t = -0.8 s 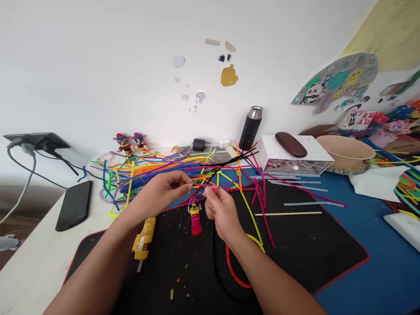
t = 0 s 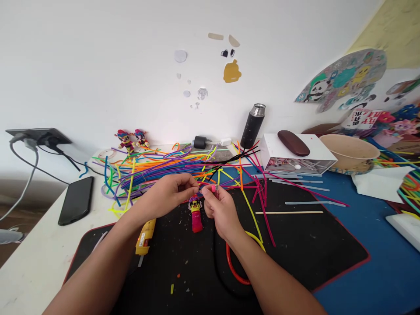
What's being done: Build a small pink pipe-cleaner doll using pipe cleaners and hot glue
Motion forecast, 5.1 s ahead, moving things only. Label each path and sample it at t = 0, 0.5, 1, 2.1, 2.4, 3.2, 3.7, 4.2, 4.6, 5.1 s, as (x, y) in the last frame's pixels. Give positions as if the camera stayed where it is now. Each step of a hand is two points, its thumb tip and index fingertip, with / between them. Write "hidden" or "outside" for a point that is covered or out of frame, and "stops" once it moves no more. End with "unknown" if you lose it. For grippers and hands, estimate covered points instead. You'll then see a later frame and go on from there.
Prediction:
left hand: (199, 189)/(195, 194) (201, 188)/(199, 191) (202, 187)/(198, 192) (192, 190)/(186, 196) (181, 220)/(179, 226) (178, 227)/(176, 233) (181, 233)/(185, 235) (178, 232)/(179, 237) (185, 234)/(179, 237) (185, 233)/(179, 241)

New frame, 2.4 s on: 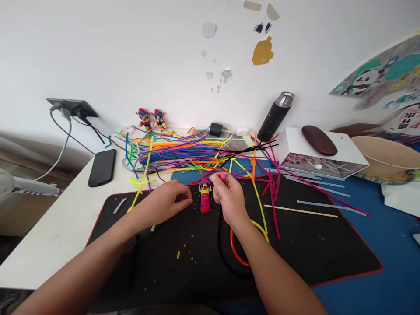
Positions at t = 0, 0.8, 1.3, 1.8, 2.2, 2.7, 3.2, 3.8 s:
left hand: (192, 199)/(189, 203) (187, 205)/(185, 210) (189, 210)/(193, 213) (186, 209)/(187, 214) (192, 212)/(187, 214) (193, 211)/(187, 217) (186, 210)/(184, 213) (197, 205)/(195, 208)
right hand: (212, 174)/(214, 182) (210, 176)/(213, 183) (210, 175)/(213, 182) (210, 176)/(212, 182) (210, 176)/(212, 182) (210, 176)/(212, 183) (209, 176)/(211, 183) (220, 169)/(223, 180)

